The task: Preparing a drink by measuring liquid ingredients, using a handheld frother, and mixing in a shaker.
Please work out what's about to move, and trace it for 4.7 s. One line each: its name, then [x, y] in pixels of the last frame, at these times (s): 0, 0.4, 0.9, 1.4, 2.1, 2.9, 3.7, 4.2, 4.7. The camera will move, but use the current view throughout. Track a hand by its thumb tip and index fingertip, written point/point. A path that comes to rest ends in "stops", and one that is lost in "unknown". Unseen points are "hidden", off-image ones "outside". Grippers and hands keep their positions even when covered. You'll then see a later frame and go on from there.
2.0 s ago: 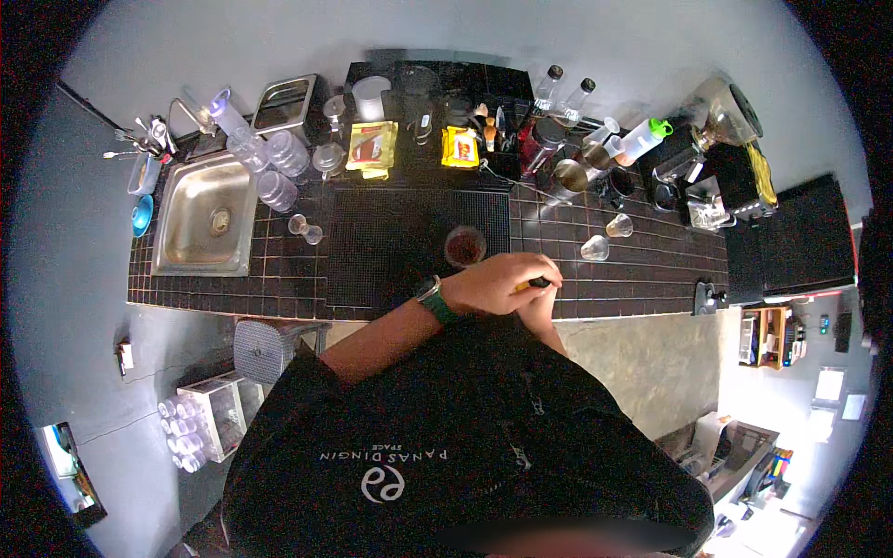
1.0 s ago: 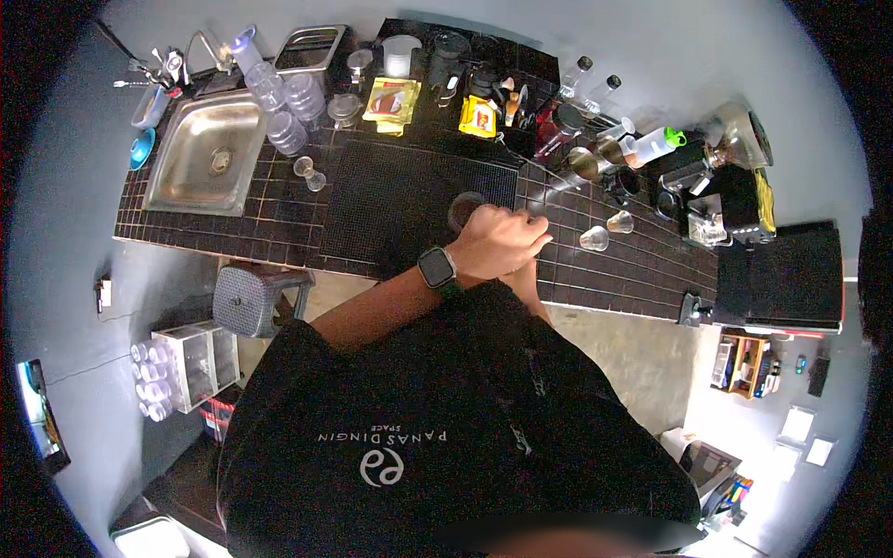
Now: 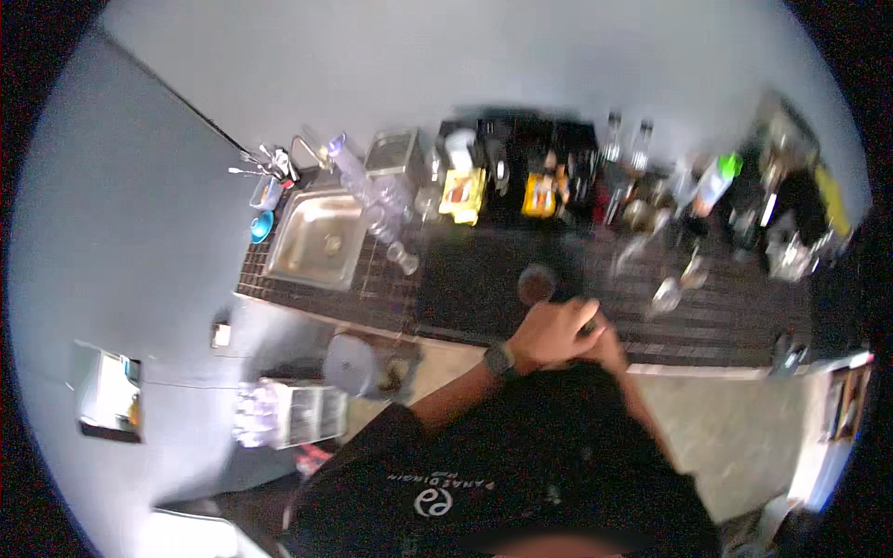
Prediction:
glass bottle of yellow syrup: [586, 326] [587, 327] [605, 291] [594, 300] [587, 308] stops
black bottle cap: [590, 325] [559, 297] [455, 288] stops
left hand: [603, 332]/[585, 315] [578, 295]/[554, 292] [467, 285]/[453, 280] [465, 285]/[452, 281] [466, 283]/[452, 281] [466, 284]/[452, 280] [466, 284]/[453, 281] [461, 284]/[438, 264] [399, 248]/[378, 249]
right hand: [571, 343]/[577, 316] [576, 342]/[581, 310] [601, 311]/[602, 286] [592, 326]/[589, 292] [580, 333]/[582, 306] [579, 332]/[582, 311] [579, 332]/[582, 311] [580, 328]/[581, 299] [582, 331]/[581, 302]

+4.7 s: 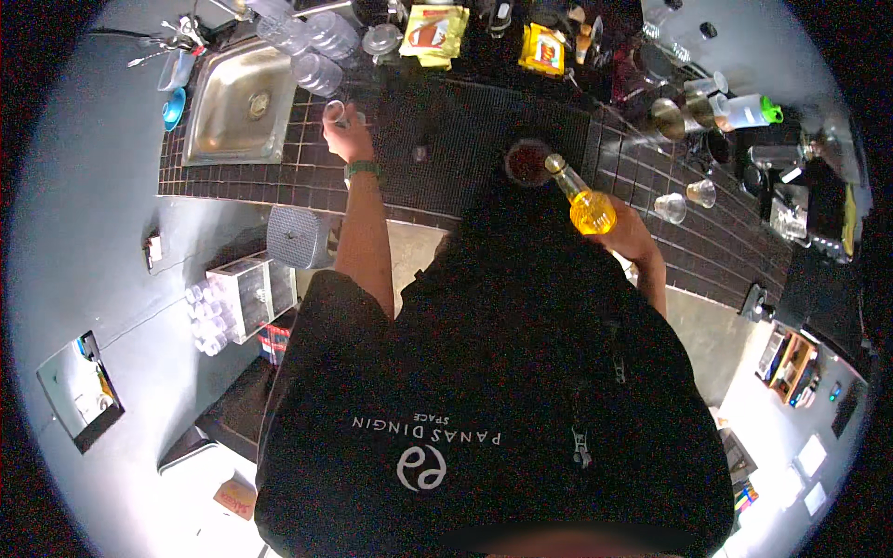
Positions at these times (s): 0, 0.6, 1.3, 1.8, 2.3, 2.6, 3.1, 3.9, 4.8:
glass bottle of yellow syrup: [590, 211] [704, 186] [806, 202] [829, 224] [837, 236] [841, 240] [838, 241] [825, 245] [830, 251]
clear plastic jigger: [343, 114] [613, 111] [714, 154] [746, 194] [747, 206] [745, 219] [740, 248] stops
left hand: [358, 105]/[329, 106] [619, 139]/[623, 108] [718, 179]/[726, 131] [743, 219]/[749, 153] [743, 228]/[751, 161] [739, 239]/[745, 166] [737, 263]/[727, 200] [728, 270]/[707, 216] [731, 272]/[716, 208]
right hand: [583, 237]/[585, 200] [680, 219]/[717, 165] [789, 240]/[838, 176] unknown

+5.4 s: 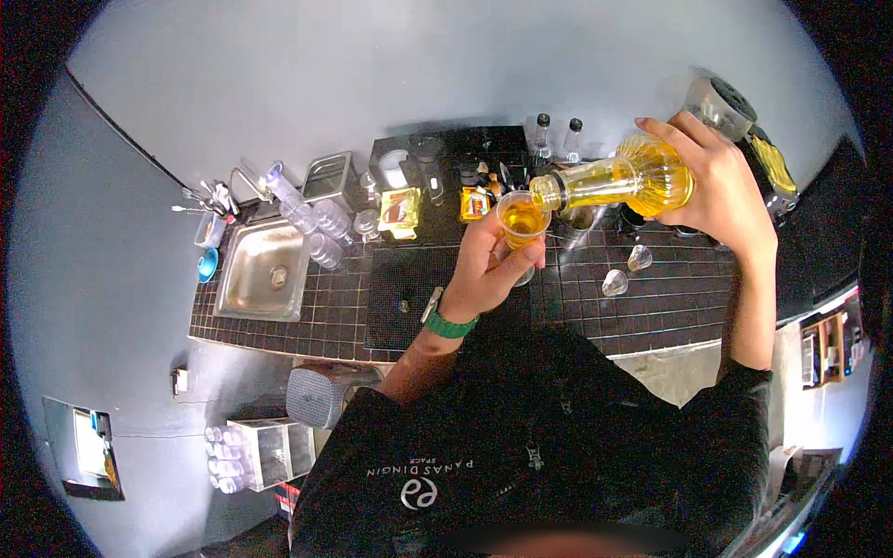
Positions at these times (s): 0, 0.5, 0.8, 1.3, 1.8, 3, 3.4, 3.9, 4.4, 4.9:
glass bottle of yellow syrup: [649, 175] [645, 174] [646, 173] [619, 203] [578, 269] [583, 282] stops
clear plastic jigger: [522, 230] [512, 236] [511, 236] [512, 238] [491, 251] [468, 288] [475, 286] [479, 284] [462, 290] [368, 259]
left hand: [538, 247]/[542, 217] [535, 249]/[536, 221] [536, 248]/[539, 213] [531, 253]/[533, 233] [495, 264]/[492, 241] [459, 296]/[461, 272] [463, 293]/[471, 273] [468, 295]/[470, 272] [469, 302]/[466, 282] [369, 252]/[357, 247]

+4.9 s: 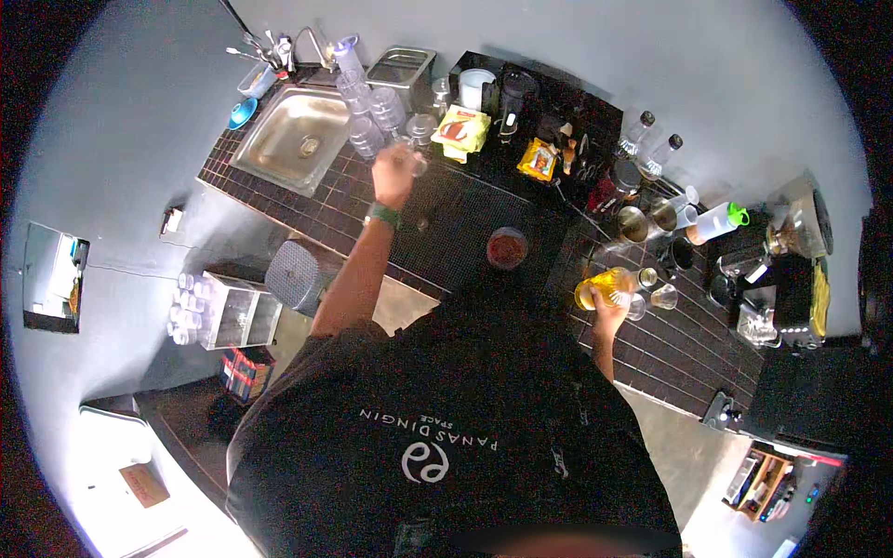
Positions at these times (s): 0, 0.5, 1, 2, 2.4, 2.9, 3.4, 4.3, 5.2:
glass bottle of yellow syrup: [606, 290] [604, 290] [606, 295] [595, 285] [588, 284] [587, 287] [590, 288] [583, 280] [586, 274]
black bottle cap: [423, 223] [423, 223] [423, 223] [595, 239] [640, 274] [634, 273] [632, 272] [627, 267] [625, 268]
clear plastic jigger: [412, 162] [381, 166] [385, 172] stops
left hand: [416, 156]/[406, 146] [392, 163]/[381, 159] [394, 185]/[377, 179] [582, 250]/[601, 228] [629, 279]/[647, 272] [626, 282]/[643, 270] [633, 288]/[634, 263] [624, 279]/[636, 262] [622, 262]/[633, 230]
right hand: [591, 289]/[622, 273] [589, 292]/[616, 280] [592, 290]/[618, 282] [576, 284]/[606, 273] [570, 284]/[607, 270] [568, 286]/[604, 271] [571, 284]/[602, 274] [567, 283]/[601, 267] [568, 282]/[605, 266]

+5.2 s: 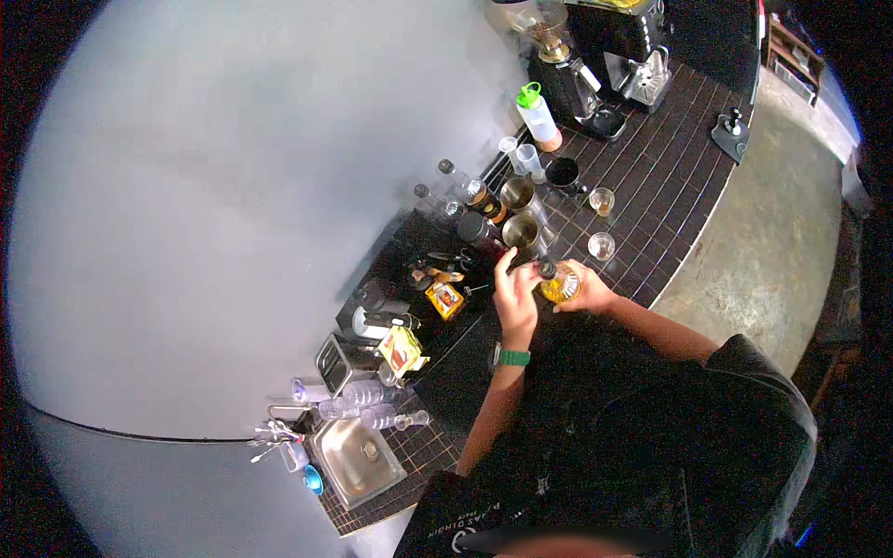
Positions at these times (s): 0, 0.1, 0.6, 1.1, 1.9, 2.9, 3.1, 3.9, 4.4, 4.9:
glass bottle of yellow syrup: [560, 283] [561, 285] [563, 284] [552, 274] [474, 153] [495, 179] stops
black bottle cap: [547, 268] [544, 268] [549, 272] [552, 227] [454, 93] [465, 142] stops
left hand: [539, 272]/[514, 248] [544, 275]/[521, 252] [553, 283]/[539, 259] [467, 383]/[463, 380] [490, 407]/[473, 408] [484, 404]/[468, 405] [486, 404]/[468, 404] [492, 413]/[477, 407] [486, 411]/[477, 407] [483, 413]/[474, 409]
right hand: [555, 313]/[553, 268] [555, 313]/[552, 269] [558, 311]/[551, 261] [539, 245]/[544, 219] [451, 106]/[451, 92] [549, 283]/[535, 273] [563, 362]/[536, 333] [532, 371]/[521, 334] [532, 376]/[532, 326] [535, 368]/[533, 322]

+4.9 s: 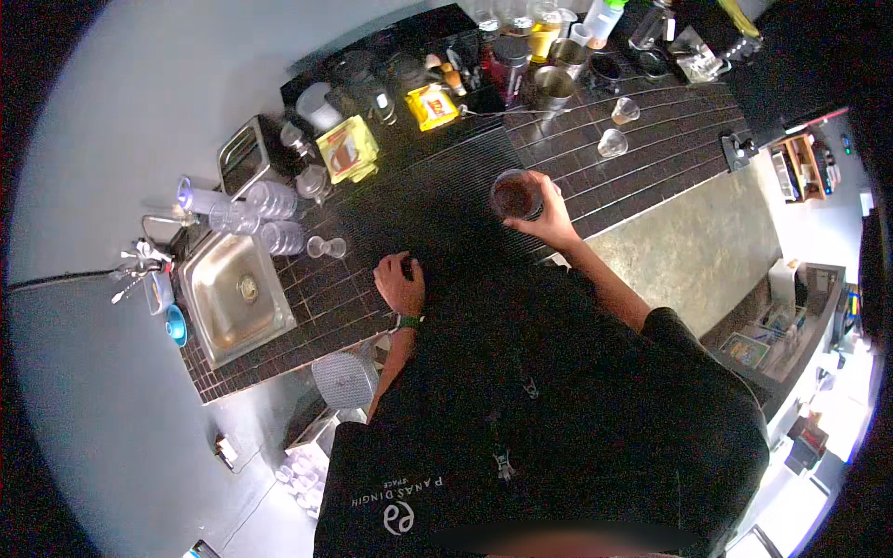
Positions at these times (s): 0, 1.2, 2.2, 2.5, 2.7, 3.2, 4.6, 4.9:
clear plastic cup: [516, 197] [720, 162] [567, 149] [526, 174] [515, 183] [493, 193] [634, 151] [667, 118]
steel shaker tin: [551, 91] [561, 113] [501, 192] [503, 196] [501, 196] [485, 209] [504, 192] [499, 195]
left hand: [413, 260]/[404, 252] [567, 134]/[536, 120] [516, 210]/[473, 194] [523, 211]/[487, 180] [521, 211]/[492, 180] [517, 208]/[499, 196] [516, 215]/[484, 182] [512, 215]/[478, 190]
right hand: [508, 222]/[527, 173] [703, 188]/[713, 152] [564, 170]/[554, 116] [543, 185]/[518, 142] [547, 190]/[512, 153] [528, 189]/[491, 180] [636, 168]/[647, 130] [658, 123]/[675, 111]

